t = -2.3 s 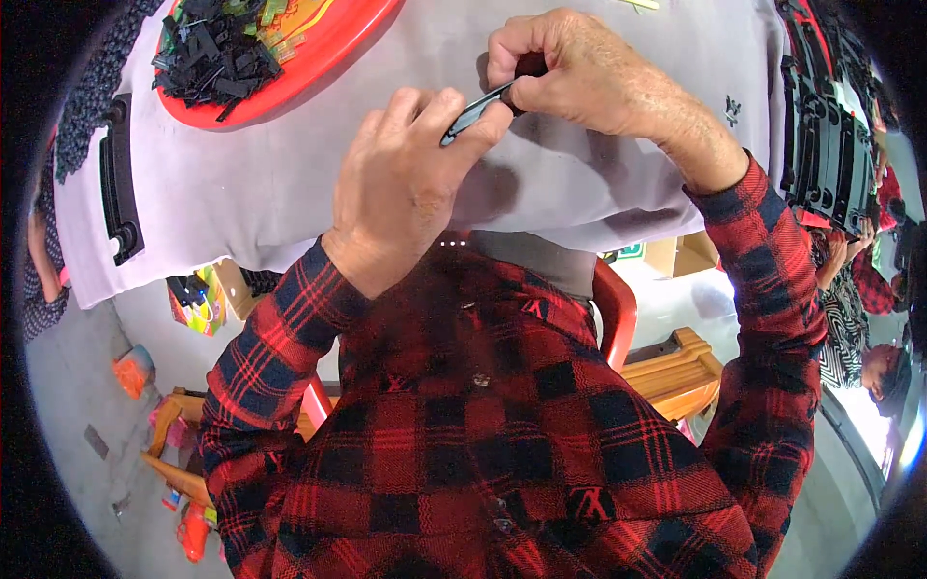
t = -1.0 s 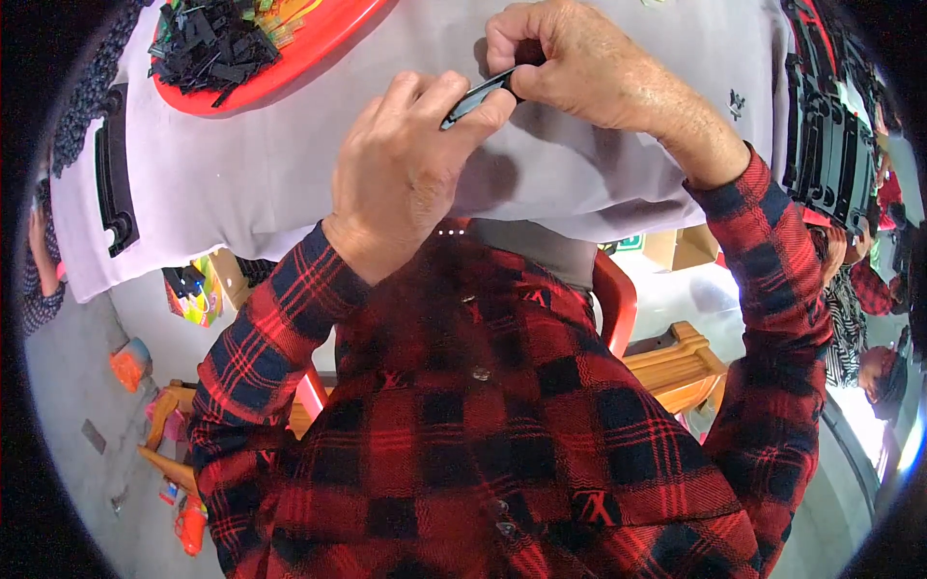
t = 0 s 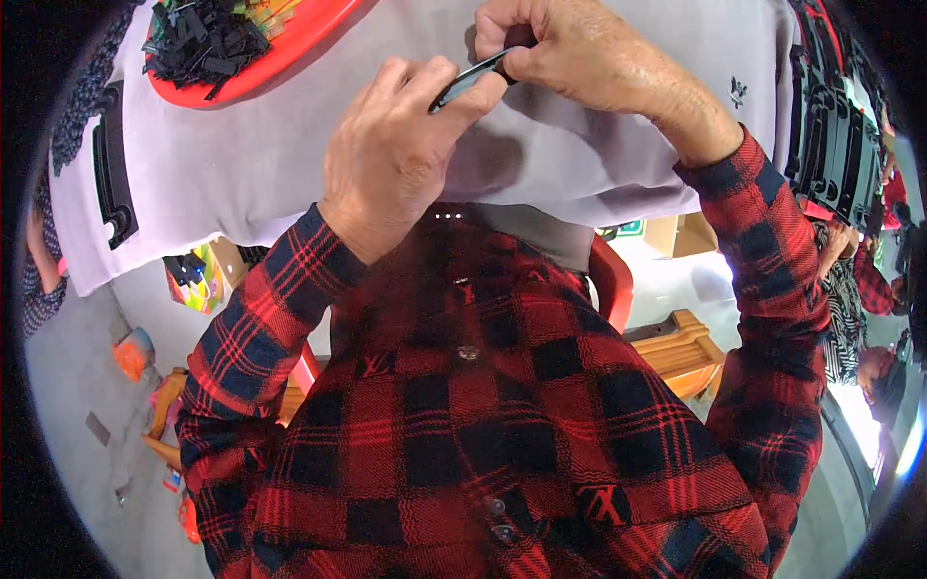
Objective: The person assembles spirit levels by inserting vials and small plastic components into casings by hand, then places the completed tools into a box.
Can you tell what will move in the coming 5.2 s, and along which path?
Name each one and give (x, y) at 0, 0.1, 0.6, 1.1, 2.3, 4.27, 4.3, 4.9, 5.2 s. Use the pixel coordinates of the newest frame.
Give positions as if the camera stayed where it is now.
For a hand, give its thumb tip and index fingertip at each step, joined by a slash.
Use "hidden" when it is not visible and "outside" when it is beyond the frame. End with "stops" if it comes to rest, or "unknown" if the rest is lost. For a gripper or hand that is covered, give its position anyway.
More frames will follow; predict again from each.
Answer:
black spirit level casing: (490, 65) (488, 65) (486, 66) (482, 67) (464, 81) (494, 63) stops
left hand: (439, 123)/(492, 86) (440, 123)/(494, 85) (439, 123)/(496, 85) (436, 121)/(494, 86) (436, 121)/(436, 66) (467, 105)/(487, 83) (467, 105)/(487, 83) (456, 108)/(479, 88) (453, 106)/(481, 86)

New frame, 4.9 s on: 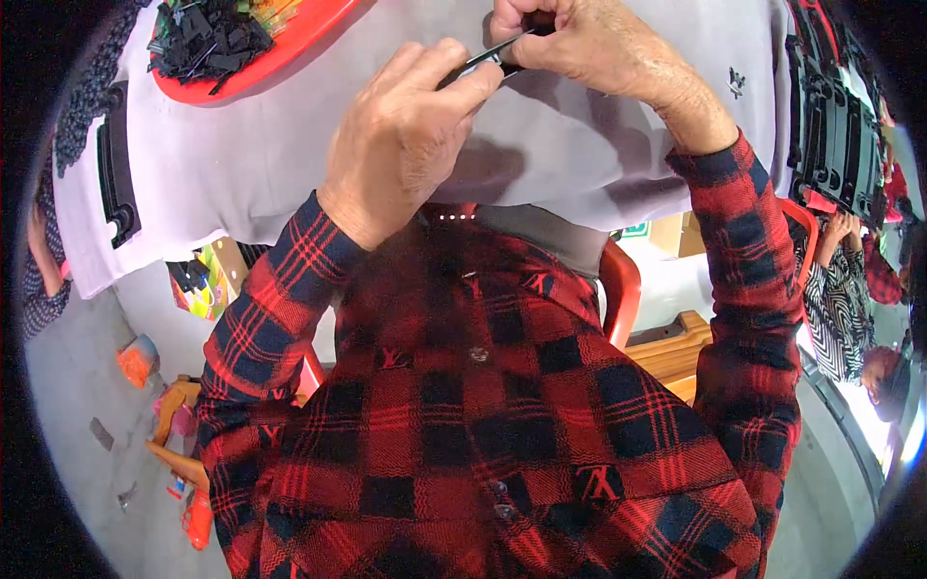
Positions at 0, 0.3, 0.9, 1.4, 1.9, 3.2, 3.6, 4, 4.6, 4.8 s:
black spirit level casing: (494, 56) (496, 55) (499, 57) (507, 51) (500, 52) (487, 88) (476, 78) (467, 82) (404, 122) (405, 122)
left hand: (464, 101)/(486, 81) (461, 99)/(489, 79) (457, 109)/(497, 73) (458, 111)/(499, 75) (456, 111)/(495, 76) (455, 104)/(457, 42) (444, 114)/(430, 60) (449, 112)/(440, 64) (439, 111)/(414, 31) (441, 114)/(414, 29)
right hand: (517, 53)/(521, 50) (515, 54)/(521, 50) (510, 50)/(523, 51) (515, 54)/(518, 53) (510, 50)/(517, 49) (552, 14)/outside (513, 88)/(508, 52) (519, 80)/(511, 54) (444, 78)/(458, 65) (445, 87)/(456, 71)

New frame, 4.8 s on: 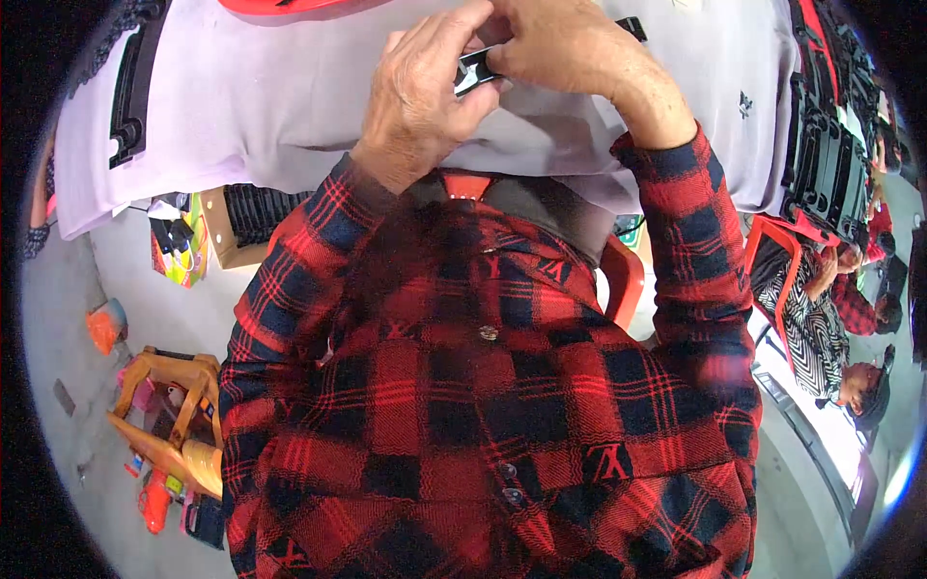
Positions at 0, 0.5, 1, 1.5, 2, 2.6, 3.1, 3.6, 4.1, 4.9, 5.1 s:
black spirit level casing: (487, 65) (503, 59) (392, 32) (169, 39) (160, 54) (161, 52) (155, 67) stops
black spirit level casing: hidden outside outside outside outside outside (555, 25) outside (572, 25) (558, 55) (544, 50)
left hand: (494, 80)/outside (498, 91)/(505, 45) (349, 99)/(312, 65) (173, 82)/(145, 85) (164, 99)/(136, 116) (167, 86)/(127, 101) (490, 48)/outside (511, 40)/outside (552, 65)/(541, 0) (526, 60)/(554, 41) (510, 67)/(536, 43)
right hand: (503, 57)/(513, 47) (499, 46)/(499, 26) (660, 44)/(658, 42) (627, 59)/(631, 58) (639, 13)/(650, 5) outside (611, 65)/(605, 58) (610, 63)/(599, 58) (549, 118)/(562, 106) outside outside

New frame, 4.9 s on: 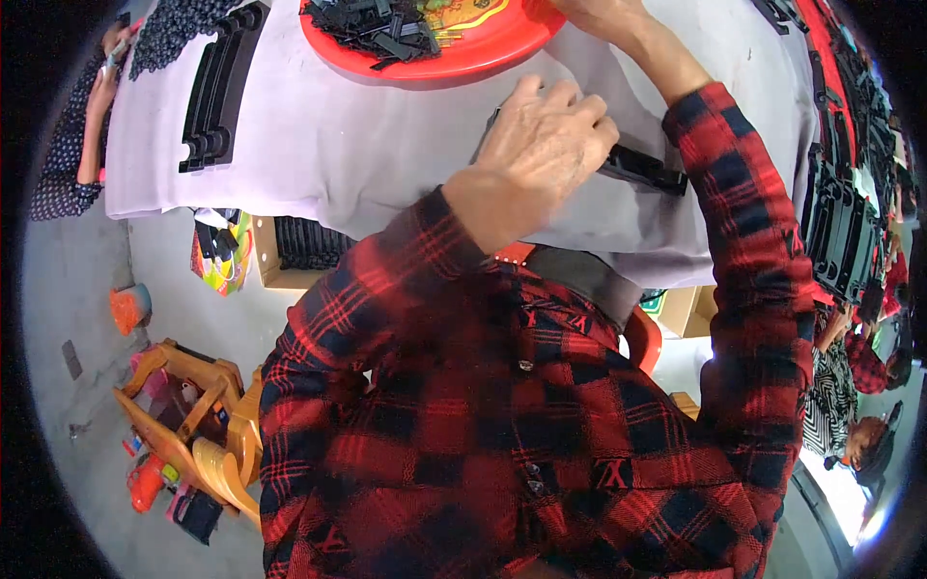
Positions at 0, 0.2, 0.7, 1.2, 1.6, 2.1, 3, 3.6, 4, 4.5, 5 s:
black spirit level casing: (605, 158) (595, 152) (603, 168) (600, 169) (596, 170) (593, 169) (606, 168) (604, 167) (605, 166) (601, 172) (598, 176)
green level vial: hidden hidden (619, 76) (599, 160) (598, 160) (597, 158) (606, 152) (601, 151) (596, 153) (586, 157) (590, 158)
left hand: (576, 148)/(600, 131) (562, 153)/(585, 133) (563, 175)/(579, 139) (570, 180)/(580, 144) (570, 182)/(580, 143) (577, 182)/(576, 150) (576, 172)/(588, 150) (591, 167)/(598, 164) (584, 167)/(595, 161) (579, 171)/(585, 143) (561, 175)/(575, 148)
right hand: outside outside (632, 86)/(637, 88) (620, 169)/(624, 156) (616, 161)/(622, 158) (614, 157)/(627, 162) (580, 192)/(615, 143) (599, 194)/(616, 146) (600, 193)/(603, 149) (598, 192)/(591, 156) (584, 190)/(583, 172)

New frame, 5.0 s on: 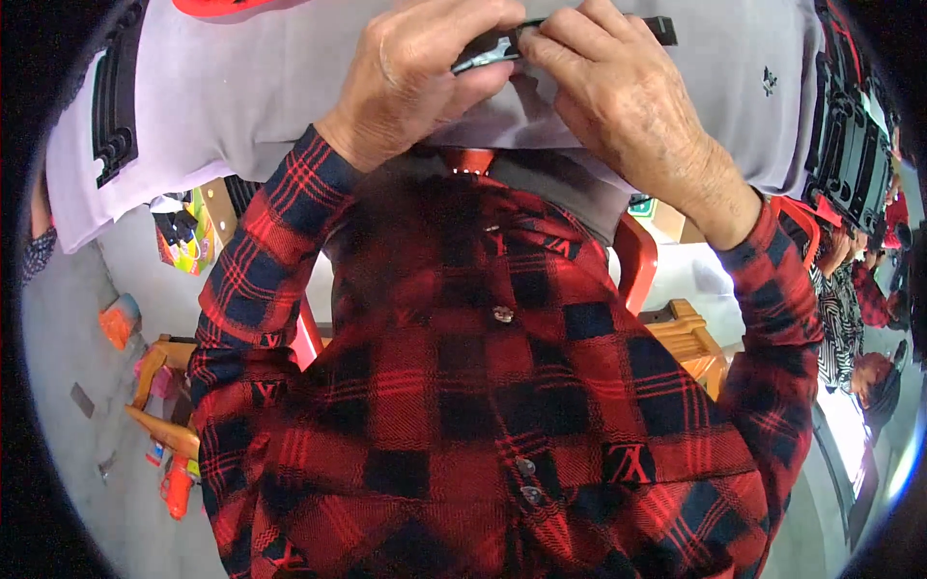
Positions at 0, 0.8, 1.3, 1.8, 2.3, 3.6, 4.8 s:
black spirit level casing: (529, 39) (551, 33) (534, 49) (541, 48) (530, 47) (539, 33) (542, 37)
left hand: (496, 60)/(506, 21) (523, 59)/(502, 22) (436, 69)/(409, 6) outside outside (502, 49)/(501, 3) (509, 62)/(507, 7)
right hand: (528, 73)/(519, 47) (645, 69)/(646, 57) (641, 20)/(637, 11) (668, 18)/(662, 16) (661, 18)/(654, 19) (603, 36)/(600, 40) (591, 20)/(595, 30)

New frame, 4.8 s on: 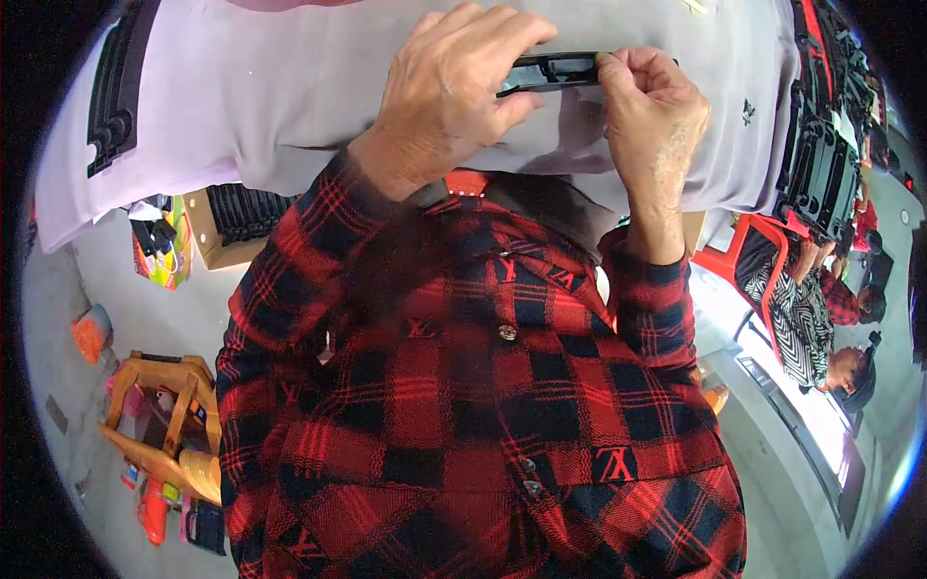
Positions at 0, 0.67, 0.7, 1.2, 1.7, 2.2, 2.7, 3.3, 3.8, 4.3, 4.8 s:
black spirit level casing: (565, 71) (568, 64) (569, 63) (574, 56) (572, 56) (566, 65) (563, 60) (549, 63) (549, 68) (545, 62) (556, 68)
small black plastic cover: (572, 67) (571, 61) (572, 61) (574, 55) (569, 57) (566, 67) (564, 61) (547, 66) (549, 70) (545, 63) (558, 65)
left hand: (537, 92)/(546, 41) (518, 98)/(550, 70) (517, 98)/(550, 70) (518, 98)/(555, 66) (512, 97)/(552, 72) (513, 109)/(558, 77) (513, 109)/(560, 75) (511, 102)/(539, 76) (511, 111)/(539, 81) (512, 98)/(536, 74) (493, 90)/(493, 71)
right hand: (607, 59)/(607, 67) (604, 55)/(604, 60) (605, 54)/(602, 60) (591, 69)/(590, 43) (588, 99)/(579, 52) (588, 105)/(569, 62) (581, 104)/(567, 66) (571, 97)/(569, 78) (573, 103)/(558, 77) (556, 82)/(561, 72) (624, 58)/(624, 45)

